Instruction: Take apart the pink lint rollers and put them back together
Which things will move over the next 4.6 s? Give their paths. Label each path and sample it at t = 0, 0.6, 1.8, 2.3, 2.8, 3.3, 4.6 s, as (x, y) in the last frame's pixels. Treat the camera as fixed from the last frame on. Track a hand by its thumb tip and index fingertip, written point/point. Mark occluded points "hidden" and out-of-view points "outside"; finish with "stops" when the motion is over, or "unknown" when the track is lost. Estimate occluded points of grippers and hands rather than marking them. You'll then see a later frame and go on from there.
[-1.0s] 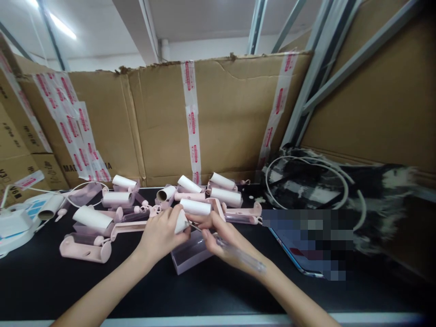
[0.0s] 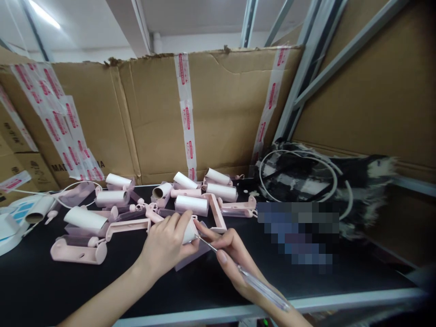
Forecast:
white lint roll: (187, 231) (162, 207) (184, 217) (179, 215) (180, 214) (183, 220) (198, 232)
clear-handled screwdriver: (251, 279) (255, 271) (260, 267) (263, 261) (228, 216) (226, 223) (231, 214)
round pink end cap: (196, 234) (193, 246) (193, 246) (193, 246) (193, 246) (193, 246) hidden
translucent purple roller cover: (193, 254) (193, 254) (193, 254) (193, 254) (193, 254) (193, 254) (161, 251)
left hand: (188, 232)/(190, 212) (174, 207)/(168, 192) (170, 212)/(175, 198) (160, 209)/(164, 198) (163, 208)/(164, 196) (169, 214)/(169, 203) (196, 253)/(195, 220)
right hand: (217, 250)/(217, 251) (221, 236)/(222, 239) (227, 229)/(229, 238) (228, 222)/(224, 212) (203, 219)/(199, 210) (207, 229)/(205, 219) (237, 215)/(230, 209)

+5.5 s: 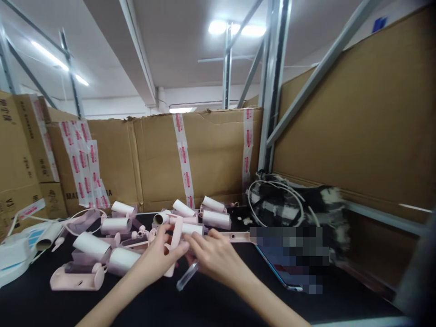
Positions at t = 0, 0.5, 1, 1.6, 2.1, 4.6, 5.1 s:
clear-handled screwdriver: (189, 273) (197, 283) (207, 293) hidden hidden hidden hidden
pink roller frame: (175, 243) (153, 240) (130, 236) (186, 255) (178, 249) stops

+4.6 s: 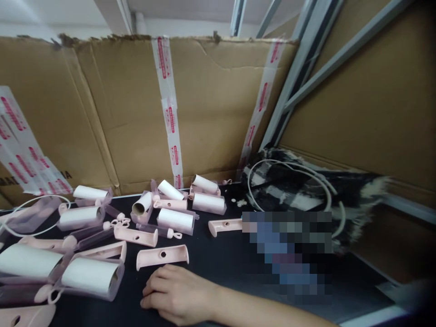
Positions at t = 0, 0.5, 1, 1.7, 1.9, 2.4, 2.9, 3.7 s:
white lint roll: (91, 273) (91, 273) (107, 259) (123, 246) (120, 248) (107, 249) stops
translucent purple roller cover: (90, 289) (90, 289) (109, 271) (125, 257) (133, 255) (104, 261) stops
pink roller frame: (163, 256) (163, 256) (154, 253) (175, 260) (176, 259) (125, 266) (133, 267) (139, 281)
right hand: (156, 312)/(143, 304) (157, 306)/(142, 302) (163, 267)/(156, 254) (196, 274)/(198, 271) (194, 279)/(195, 272) (166, 244)/(161, 228) (191, 262)/(191, 251) (246, 298)/(255, 320)

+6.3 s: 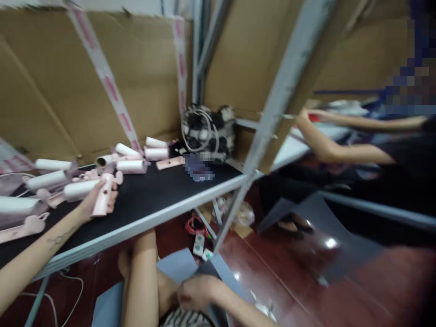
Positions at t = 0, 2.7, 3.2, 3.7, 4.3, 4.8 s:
pink roller frame: (103, 195) hidden (110, 188) (114, 173) (88, 180) (88, 180)
pink roller frame with purple handle: hidden outside (13, 139) (69, 118) (70, 170) (93, 175)
white charging cable: hidden outside outside (52, 168) stops
right hand: (182, 307)/(180, 302) outside unknown

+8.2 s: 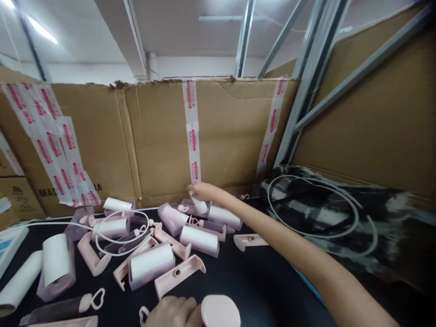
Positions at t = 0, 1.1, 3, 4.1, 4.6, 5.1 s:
clear-handled screwdriver: hidden hidden hidden (248, 214) (264, 321) (265, 322)
pink roller frame with purple handle: (219, 312) (220, 319) hidden (197, 302) (184, 289) (186, 286)
lint roll in purple cover: (200, 204) (184, 209) stops
lint roll in purple cover: (200, 241) (200, 240) (179, 230) stops
left hand: (200, 312)/(198, 318) outside/(201, 317) unknown
right hand: (194, 195)/(188, 193) (186, 240)/(177, 224) (230, 202)/(229, 197) (248, 216)/(238, 210) (233, 322)/(220, 315) (238, 320)/(223, 318)

